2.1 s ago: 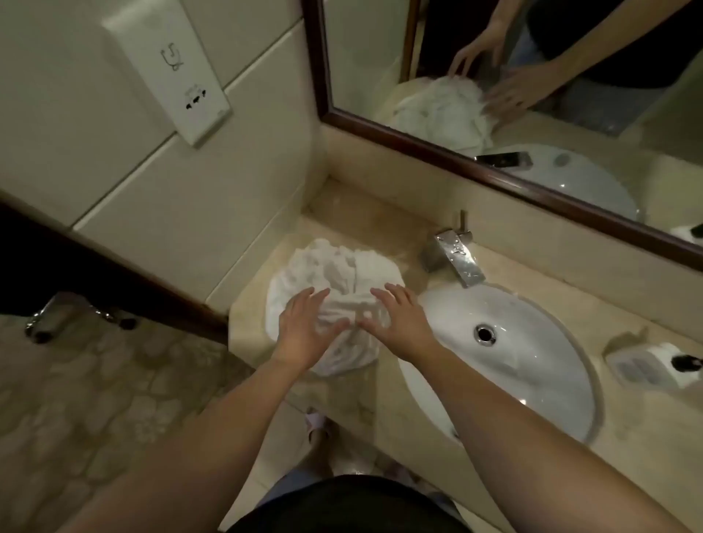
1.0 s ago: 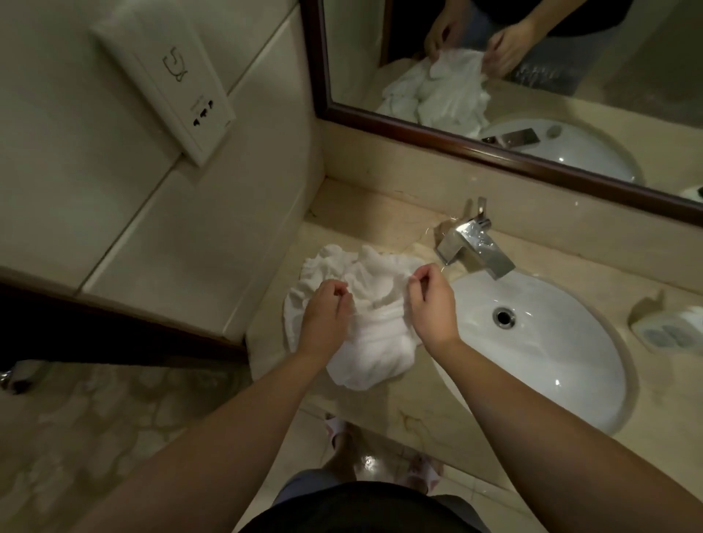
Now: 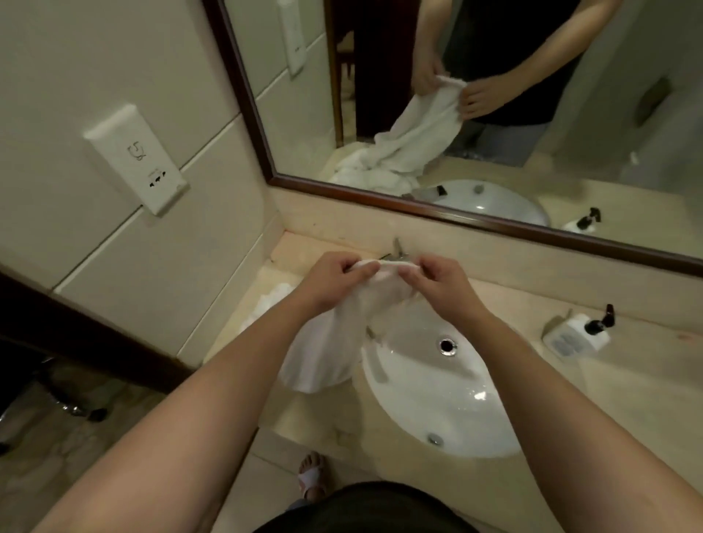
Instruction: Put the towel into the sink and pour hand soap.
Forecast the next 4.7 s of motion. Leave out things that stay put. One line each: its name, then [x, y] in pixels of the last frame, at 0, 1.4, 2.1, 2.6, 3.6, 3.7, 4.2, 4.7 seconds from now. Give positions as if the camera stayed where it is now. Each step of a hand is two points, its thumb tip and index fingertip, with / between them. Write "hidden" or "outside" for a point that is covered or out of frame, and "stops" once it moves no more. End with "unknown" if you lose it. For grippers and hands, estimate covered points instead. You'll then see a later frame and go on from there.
white towel with flower emblem: [346, 319] [447, 363] [435, 375] [422, 376] stops
white soap bottle with black pump: [578, 335] [578, 335] [578, 335] [578, 335] [568, 348] [561, 358] [494, 373] [454, 367]
left hand: [372, 262]/[352, 280] [447, 297]/[445, 311] [447, 306]/[437, 312] [475, 319]/[467, 307] [573, 344]/[565, 324] [569, 353]/[558, 334] [502, 355]/[494, 345] [456, 347]/[448, 341]
right hand: [395, 266]/[406, 281] [522, 321]/[514, 330] [504, 325]/[498, 334] [534, 348]/[540, 348] [583, 352]/[592, 345] [580, 359]/[584, 353] [513, 366]/[536, 330] [467, 352]/[481, 315]

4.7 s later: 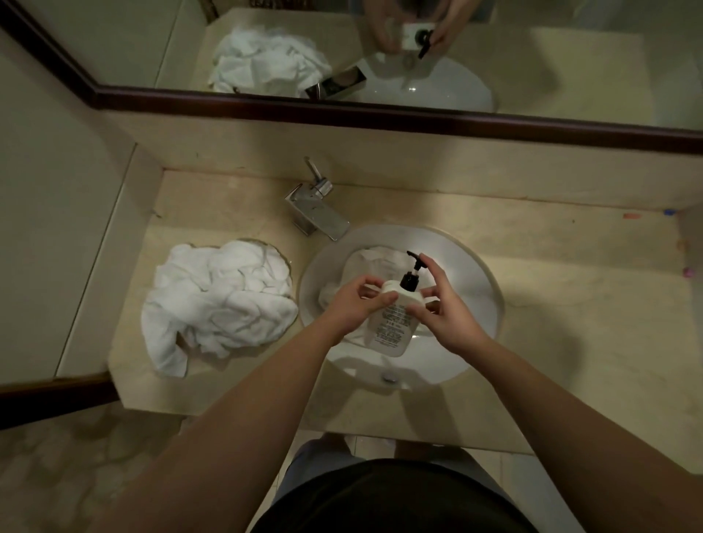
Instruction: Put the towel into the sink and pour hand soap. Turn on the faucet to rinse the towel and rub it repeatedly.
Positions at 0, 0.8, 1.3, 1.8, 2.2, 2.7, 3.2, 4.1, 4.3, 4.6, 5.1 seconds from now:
white soap bottle with black pump: [397, 313] [406, 298] [499, 286] [538, 257] [541, 249] stops
left hand: [395, 294]/[386, 286] [404, 282]/[398, 272] [505, 277]/[495, 259] [545, 251]/[540, 231] [543, 237]/[544, 226] [525, 247]/[525, 236] [431, 287]/[412, 271] [272, 250]/[264, 236] [268, 232]/[261, 220] [269, 231]/[265, 226] [292, 249]/[289, 253]
right hand: [407, 300]/[419, 252] [419, 293]/[436, 255] [518, 286]/[520, 272] [565, 261]/[573, 247] [560, 256]/[574, 243] [552, 266]/[573, 258] [457, 300]/[465, 280] [338, 183]/[341, 192] [304, 166]/[322, 177] [306, 164]/[324, 181] [351, 179]/[357, 197]

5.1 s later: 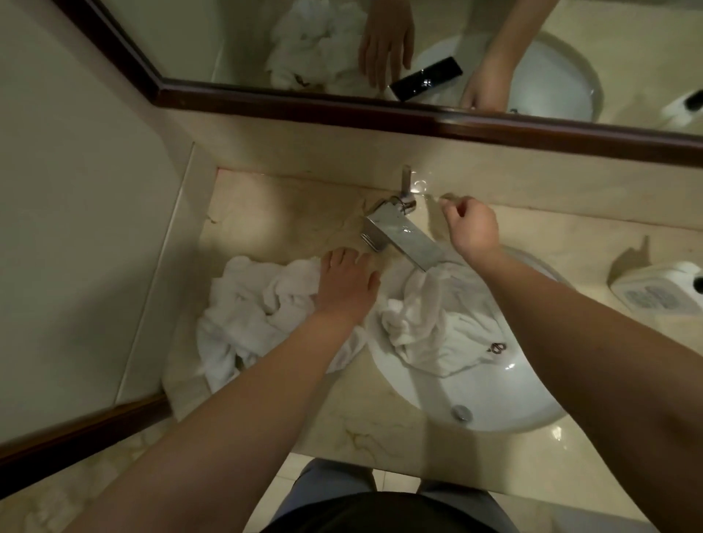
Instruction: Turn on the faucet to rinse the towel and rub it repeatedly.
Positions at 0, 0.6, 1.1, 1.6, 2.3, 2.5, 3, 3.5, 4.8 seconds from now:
white towel with flower emblem: [442, 321] [442, 321] [450, 329] [460, 326] [491, 310] [497, 310] [485, 303] [472, 304] [514, 293]
left hand: [372, 276]/[363, 276] [448, 304]/[443, 294] [499, 288]/[495, 285] [525, 280]/[514, 288] [563, 251]/[543, 276] [629, 269]/[585, 288] [588, 254]/[563, 262] [526, 241]/[521, 274] [627, 206]/[585, 254]
right hand: [443, 197]/[447, 217] [503, 302]/[508, 304] [514, 305]/[523, 318] [542, 293]/[545, 305] [592, 260]/[597, 269] [617, 238]/[604, 253] [590, 269]/[578, 273] [545, 294]/[551, 318] [616, 282]/[599, 290]

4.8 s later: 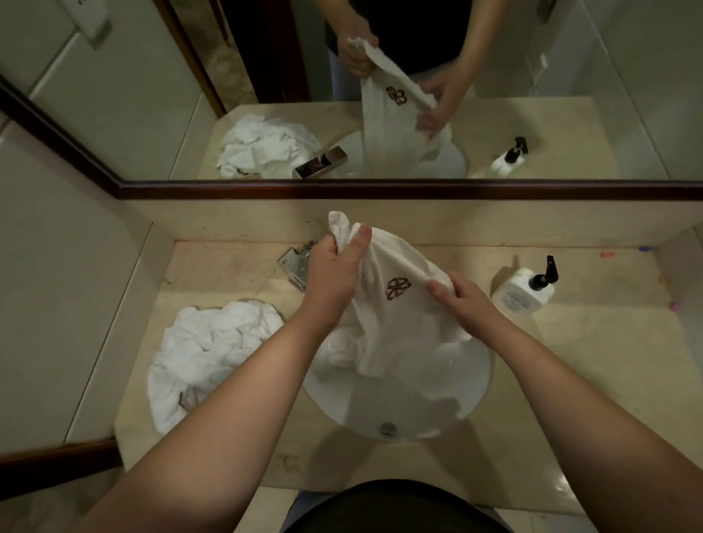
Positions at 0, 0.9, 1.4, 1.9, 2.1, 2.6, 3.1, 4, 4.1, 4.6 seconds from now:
white towel with flower emblem: [390, 306] [403, 303] [382, 304] [374, 324] [369, 332] [347, 325] [335, 301] [338, 306] [343, 304] [373, 322]
left hand: [368, 223]/[366, 256] [411, 264]/[394, 266] [366, 251]/[360, 256] [334, 300]/[342, 318] [329, 321]/[328, 332] [299, 302]/[310, 317] [281, 287]/[289, 294] [301, 294]/[307, 308] [302, 294]/[312, 308] [349, 318]/[339, 324]
right hand: [423, 279]/[427, 289] [407, 220]/[399, 256] [405, 268]/[406, 282] [384, 269]/[387, 300] [372, 280]/[375, 294] [334, 260]/[335, 273] [322, 222]/[327, 237] [305, 223]/[301, 234] [330, 225]/[332, 246] [390, 296]/[395, 286]

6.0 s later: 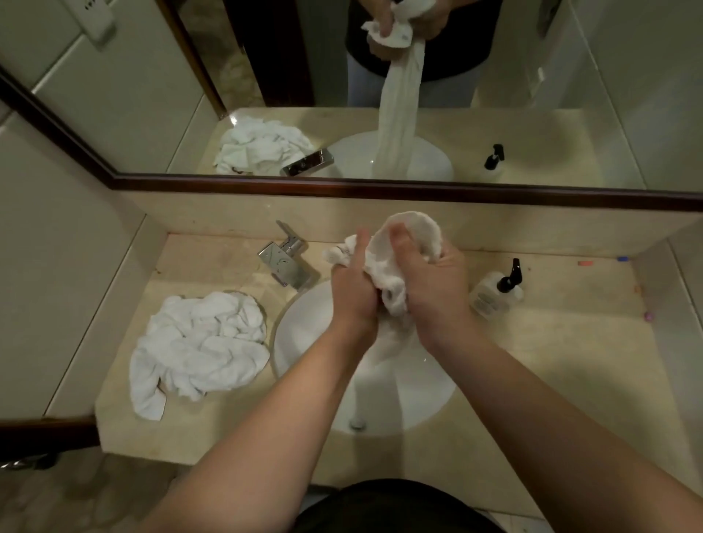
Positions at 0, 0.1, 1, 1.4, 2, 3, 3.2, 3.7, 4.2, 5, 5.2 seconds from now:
white towel with flower emblem: [390, 275] [382, 265] [310, 293] [286, 293] [300, 307] [358, 276] [399, 285] [404, 286] [374, 288] [362, 347] [360, 351]
left hand: [365, 224]/[385, 248] [378, 233]/[390, 252] [296, 239]/[313, 260] [293, 249]/[308, 272] [284, 238]/[297, 266] [357, 236]/[383, 267] [374, 237]/[404, 259] [381, 243]/[408, 265] [350, 245]/[382, 269] [341, 319]/[337, 320] [343, 331]/[335, 326]
right hand: [400, 225]/[394, 238] [384, 208]/[382, 243] [328, 216]/[317, 253] [305, 218]/[280, 275] [360, 213]/[339, 251] [383, 228]/[364, 278] [413, 221]/[397, 272] [413, 233]/[399, 282] [385, 231]/[372, 274] [384, 322]/[389, 329] [378, 329]/[385, 336]

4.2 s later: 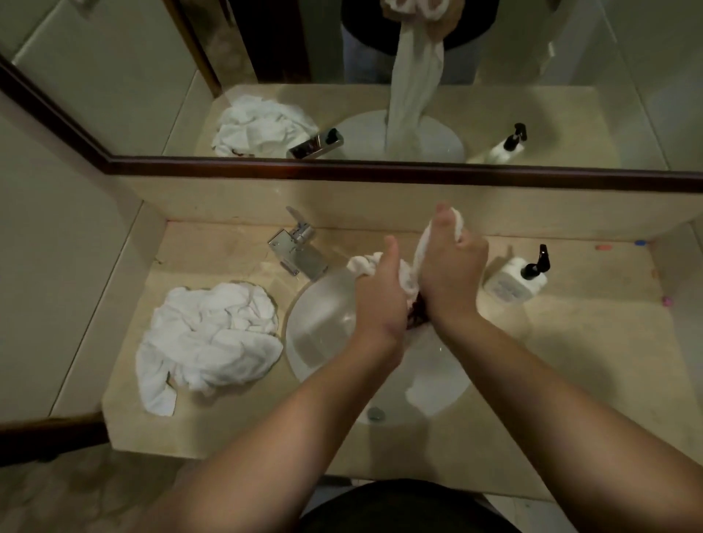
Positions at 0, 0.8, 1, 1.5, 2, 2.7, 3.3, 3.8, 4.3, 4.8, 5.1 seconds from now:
white towel with flower emblem: [412, 280] [380, 337] [376, 341] [373, 336] [379, 340] [463, 280] [447, 282] [444, 281] [456, 277] [466, 275] [445, 277]
left hand: [384, 233]/[416, 258] [357, 309]/[352, 310] [357, 320]/[348, 315] [358, 325]/[352, 333] [352, 298]/[353, 312] [441, 233]/[456, 264] [428, 231]/[449, 264] [423, 226]/[465, 259] [422, 220]/[462, 251] [425, 223]/[464, 251] [418, 221]/[456, 254]
right hand: [425, 219]/[413, 265] [402, 312]/[407, 318] [394, 318]/[400, 325] [395, 333]/[391, 343] [405, 334]/[408, 348] [500, 210]/[482, 245] [449, 237]/[440, 276] [456, 228]/[453, 270] [476, 225]/[460, 281] [479, 215]/[464, 270] [458, 221]/[449, 277]

